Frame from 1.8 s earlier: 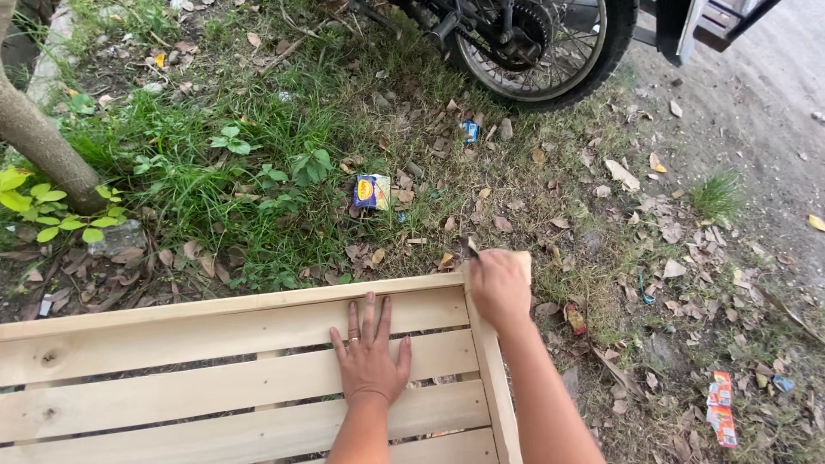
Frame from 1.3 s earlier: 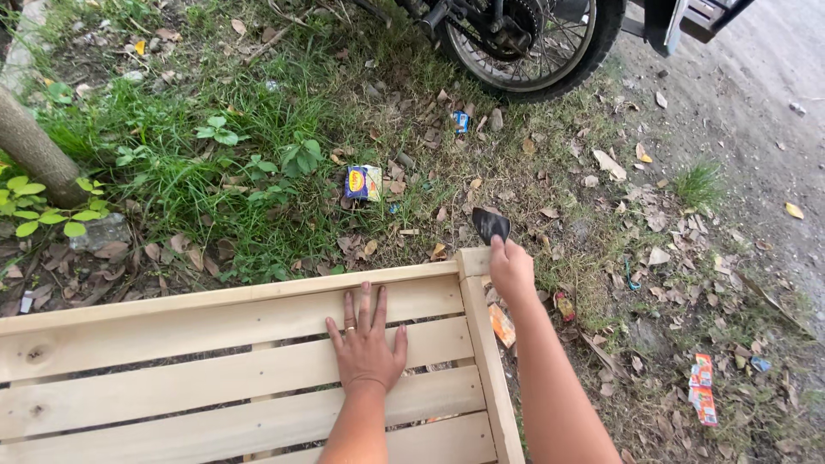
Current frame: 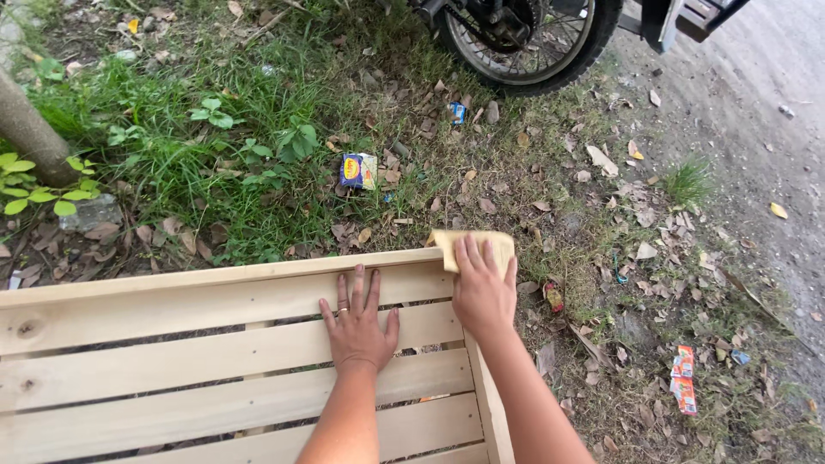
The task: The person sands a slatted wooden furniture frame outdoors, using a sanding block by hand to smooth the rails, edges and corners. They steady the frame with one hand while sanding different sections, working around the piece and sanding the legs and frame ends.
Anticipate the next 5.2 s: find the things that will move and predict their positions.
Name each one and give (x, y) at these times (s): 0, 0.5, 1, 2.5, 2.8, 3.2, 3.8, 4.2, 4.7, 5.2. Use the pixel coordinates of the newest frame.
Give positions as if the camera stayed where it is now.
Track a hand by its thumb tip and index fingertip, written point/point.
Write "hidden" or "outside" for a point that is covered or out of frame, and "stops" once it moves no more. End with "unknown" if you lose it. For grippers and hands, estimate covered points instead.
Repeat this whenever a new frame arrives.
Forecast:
yellow-backed sandpaper sheet: (472, 247) (474, 272) (478, 262) (480, 243) (470, 220) (470, 226) (469, 241) (446, 278) (444, 264) (442, 267)
right hand: (462, 277)/(462, 245) (459, 289)/(459, 253) (459, 281)/(464, 251) (467, 271)/(477, 247) (468, 241)/(477, 224) (472, 254)/(476, 237) (470, 252)/(472, 223) (458, 303)/(463, 261) (455, 293)/(459, 251) (457, 301)/(458, 259)

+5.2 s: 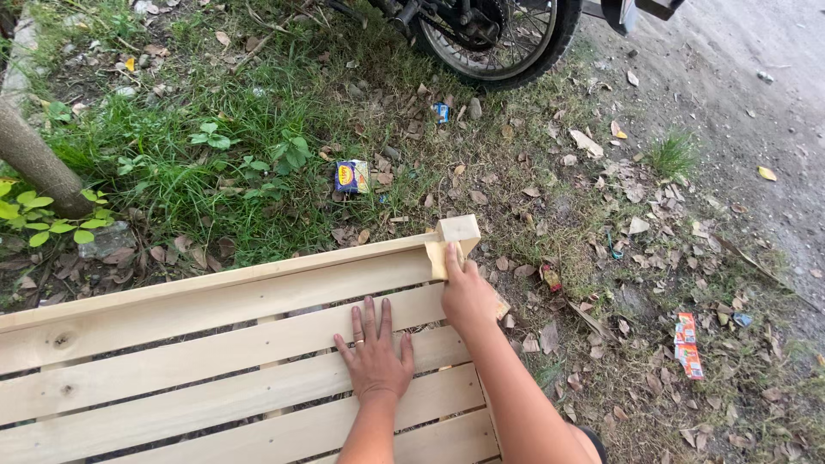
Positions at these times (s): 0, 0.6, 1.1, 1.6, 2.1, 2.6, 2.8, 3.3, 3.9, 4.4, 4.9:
yellow-backed sandpaper sheet: (440, 259) (448, 280) (444, 265) (447, 280) (452, 295) (448, 273) (449, 262) (459, 283) (453, 260) (448, 297) (452, 306)
right hand: (457, 290)/(454, 250) (467, 297)/(455, 258) (460, 293)/(450, 261) (464, 296)/(452, 264) (468, 318)/(455, 281) (457, 294)/(456, 255) (453, 288)/(452, 253) (456, 291)/(456, 260) (454, 288)/(457, 258) (459, 312)/(454, 270) (466, 325)/(463, 313)

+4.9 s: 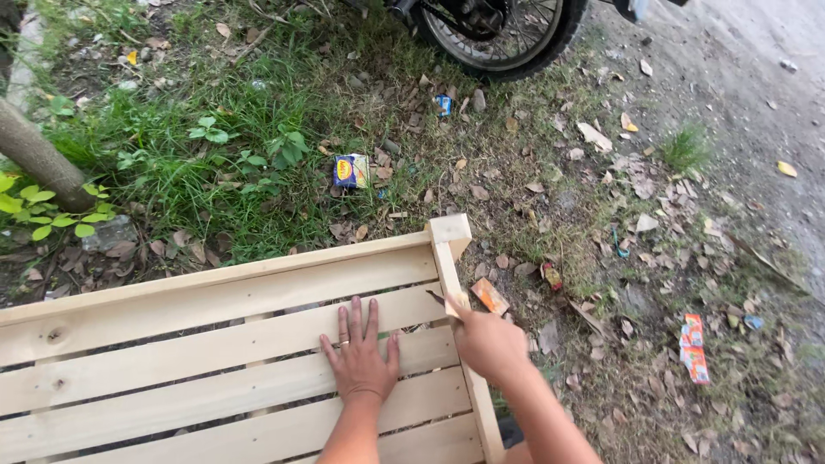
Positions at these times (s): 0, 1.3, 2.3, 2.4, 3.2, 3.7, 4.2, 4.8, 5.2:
yellow-backed sandpaper sheet: (450, 304) (452, 268) (456, 243) (468, 275) (457, 236) (461, 240) (452, 223) (466, 286) (443, 219)
left hand: (393, 337)/(372, 300) (492, 437)/(446, 420) (468, 461)/(423, 463) (471, 460)/(426, 462) (472, 460)/(426, 460) (471, 461)/(425, 462) (470, 463)/outside (465, 463)/outside (463, 458)/(420, 458)
right hand: (463, 324)/(460, 311) (457, 291)/(431, 260) (462, 278)/(436, 276) (464, 300)/(438, 293) (454, 270)/(422, 259) (452, 274)/(441, 275) (453, 252)/(429, 240) (475, 301)/(430, 294) (443, 240)/(415, 236)

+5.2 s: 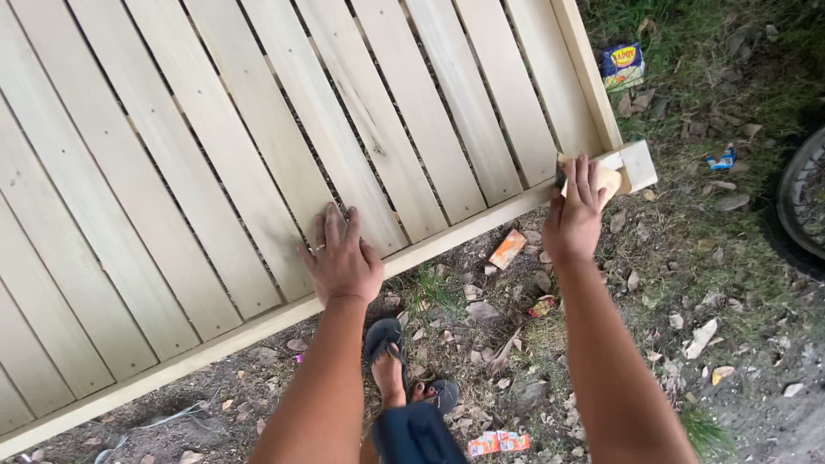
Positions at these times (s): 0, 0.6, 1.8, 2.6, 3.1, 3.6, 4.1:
yellow-backed sandpaper sheet: (590, 180) (551, 217) (386, 314) (392, 228) (364, 234) (382, 203) (364, 202)
left hand: (364, 247)/(353, 209) (374, 256)/(363, 219) (339, 308)/(362, 274) (364, 249)/(360, 269) (337, 244)/(326, 289) (377, 205)/(363, 243) (360, 203)/(348, 241)
right hand: (562, 188)/(565, 154) (530, 238)/(525, 197) (374, 301)/(368, 292) (466, 162)/(462, 166) (449, 165)/(445, 164) (419, 148)/(422, 148) (461, 136)/(456, 135)

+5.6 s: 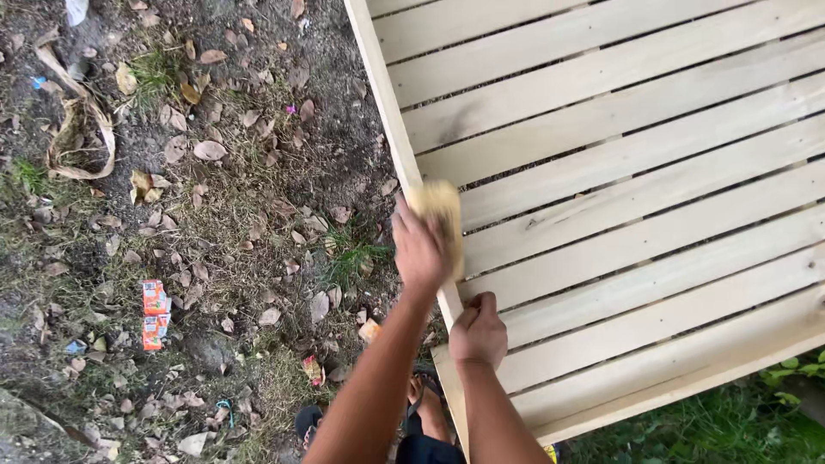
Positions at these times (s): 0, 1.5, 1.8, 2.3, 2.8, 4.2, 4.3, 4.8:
yellow-backed sandpaper sheet: (438, 222) (437, 261) (401, 139) (405, 159) (412, 189) (397, 118) (409, 155) (408, 150)
left hand: (432, 216)/(391, 195) (437, 242)/(394, 223) (400, 122)/(353, 110) (406, 158)/(359, 134) (418, 191)/(371, 167) (386, 84)/(342, 71) (404, 136)/(363, 117) (401, 128)/(362, 108)
right hand: (474, 306)/(472, 302) (473, 310)/(470, 310) (475, 313)/(469, 309) (471, 317)/(466, 314) (469, 321)/(464, 318) stops

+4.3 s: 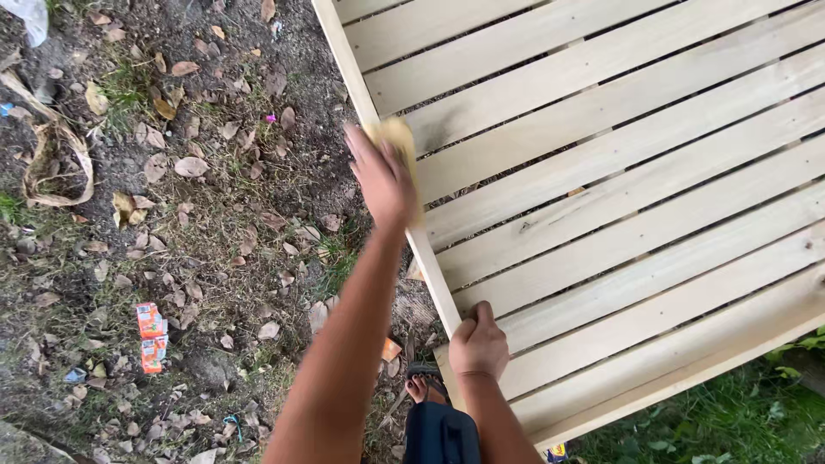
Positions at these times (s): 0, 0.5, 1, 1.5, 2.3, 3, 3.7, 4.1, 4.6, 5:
yellow-backed sandpaper sheet: (396, 157) (394, 152) (356, 82) (371, 96) (364, 84) (366, 97) (402, 173) (355, 60) (353, 62) (394, 142)
left hand: (389, 139)/(344, 121) (385, 130)/(344, 111) (344, 61)/(305, 42) (362, 91)/(323, 63) (369, 87)/(327, 59) (368, 99)/(341, 71) (392, 164)/(353, 145) (351, 59)/(308, 34) (350, 62)/(312, 36) (397, 146)/(352, 126)
right hand: (473, 319)/(469, 315) (473, 323)/(469, 318) (475, 364)/(473, 352) (447, 135)/(453, 99) (452, 125)/(458, 85) (453, 130)/(457, 89) stops

